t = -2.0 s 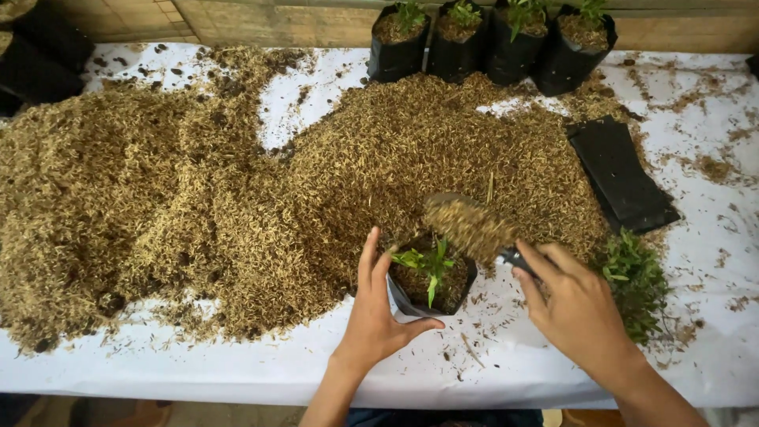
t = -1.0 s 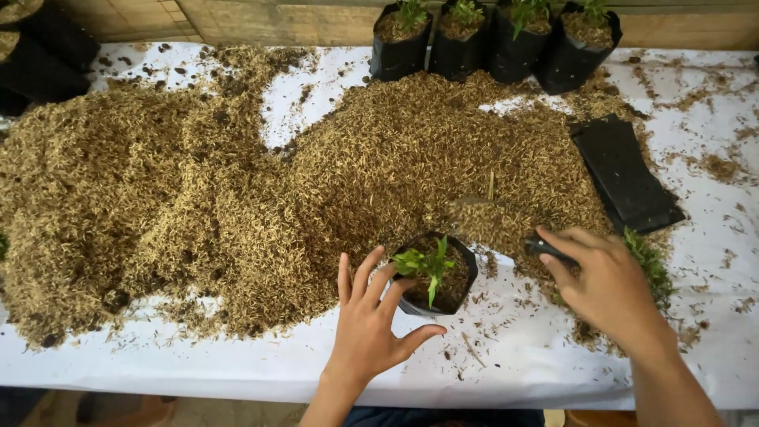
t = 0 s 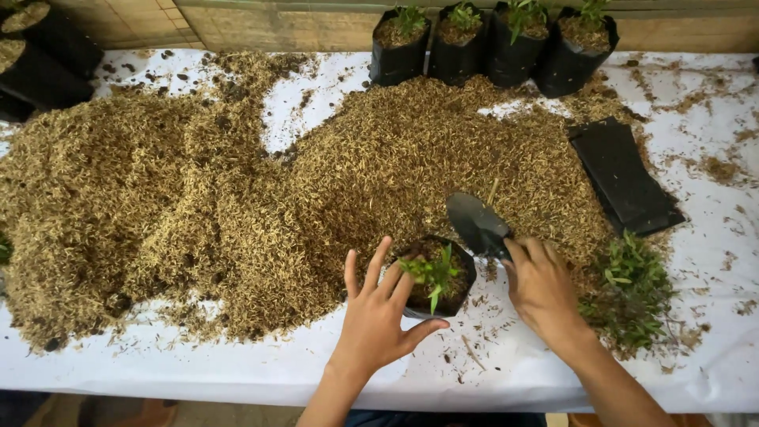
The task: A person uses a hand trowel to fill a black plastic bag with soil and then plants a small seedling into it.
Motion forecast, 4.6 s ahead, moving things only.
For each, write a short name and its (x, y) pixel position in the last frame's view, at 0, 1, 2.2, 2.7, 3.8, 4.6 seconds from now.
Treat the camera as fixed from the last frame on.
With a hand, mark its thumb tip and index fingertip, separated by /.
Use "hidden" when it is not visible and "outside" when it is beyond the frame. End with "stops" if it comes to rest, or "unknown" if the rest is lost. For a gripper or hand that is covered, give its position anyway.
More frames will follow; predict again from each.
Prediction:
left hand: (452, 324)/(415, 282) (441, 319)/(408, 273) (438, 322)/(410, 272) (434, 317)/(422, 298) (436, 326)/(419, 291) (433, 332)/(387, 246)
right hand: (507, 270)/(509, 240) (456, 279)/(442, 260) (448, 284)/(436, 276) (461, 314)/(444, 291) (453, 311)/(439, 290) (506, 270)/(513, 258)

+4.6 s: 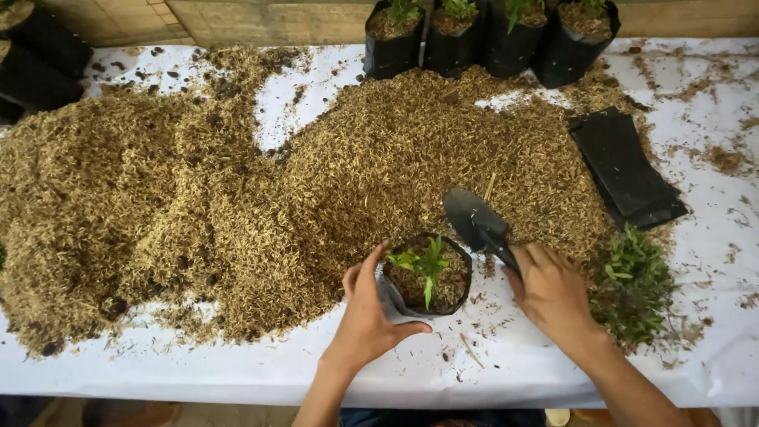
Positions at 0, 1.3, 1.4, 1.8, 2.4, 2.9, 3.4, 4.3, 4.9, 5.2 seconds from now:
black hand trowel: (489, 234) (498, 239) (509, 226) (491, 233) (484, 236) stops
left hand: (431, 333)/(383, 246) (443, 327)/(393, 234) (446, 331)/(406, 236) (440, 328)/(412, 280) (439, 329)/(418, 274) (437, 326)/(417, 279) (422, 304)/(420, 304) (434, 324)/(420, 295) (427, 317)/(406, 281) (434, 323)/(410, 274)
right hand: (506, 269)/(512, 256) (554, 272)/(534, 237) (550, 264)/(544, 229) (511, 288)/(494, 237) (461, 293)/(438, 276) (456, 307)/(441, 288) (456, 310)/(442, 287) (453, 313)/(437, 301) (464, 288)/(453, 273) (455, 284)/(445, 274)

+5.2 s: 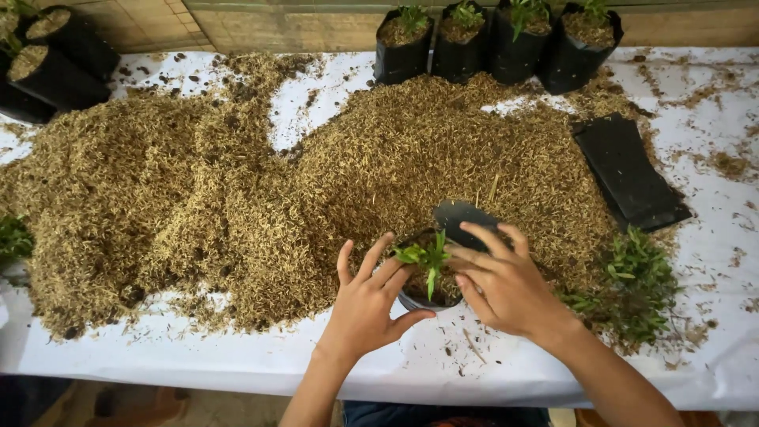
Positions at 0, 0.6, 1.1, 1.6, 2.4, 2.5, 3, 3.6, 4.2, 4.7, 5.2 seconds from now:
black hand trowel: (484, 228) (506, 239) (455, 212) (489, 228) (469, 217) (479, 225) stops
black plastic bag with seedling: (429, 274) (430, 276) (429, 275) (425, 279) (436, 274) (434, 277) (430, 271) (431, 273) (432, 273) (435, 272) (511, 144)
left hand: (437, 314)/(415, 267) (434, 322)/(391, 243) (431, 320)/(396, 248) (434, 330)/(392, 238) (446, 318)/(420, 263) (451, 315)/(422, 257) (449, 335)/(431, 297) (430, 308)/(429, 293) (437, 309)/(416, 276) (429, 314)/(394, 239) (486, 193)/(463, 122)
right hand: (458, 278)/(449, 269) (546, 274)/(524, 241) (477, 234)/(459, 214) (540, 255)/(515, 224) (479, 255)/(464, 232) (462, 270)/(437, 241) (462, 319)/(440, 288) (447, 317)/(439, 299) (451, 297)/(446, 268) (443, 319)/(451, 225) (512, 212)/(544, 127)

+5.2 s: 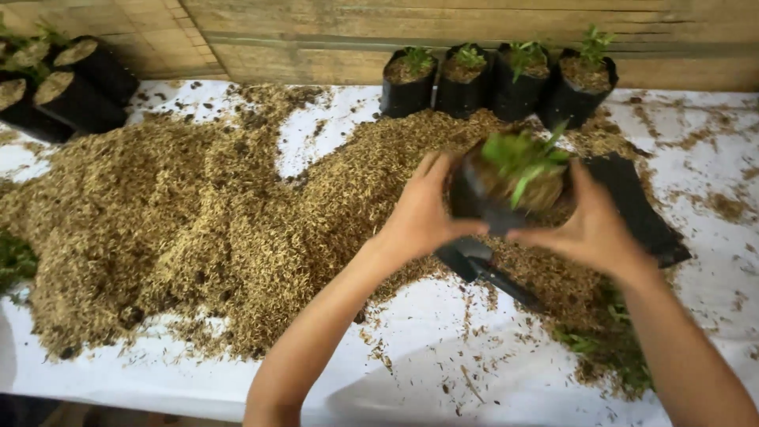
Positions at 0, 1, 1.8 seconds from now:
black hand trowel: (482, 268) (482, 268) (451, 248)
black plastic bag with seedling: (510, 187) (529, 119) (522, 124)
left hand: (485, 233)/(464, 163) (511, 141)/(492, 100) (433, 248)/(434, 221)
right hand: (511, 253)/(542, 172) (525, 150)/(561, 101) (438, 252)/(436, 217)

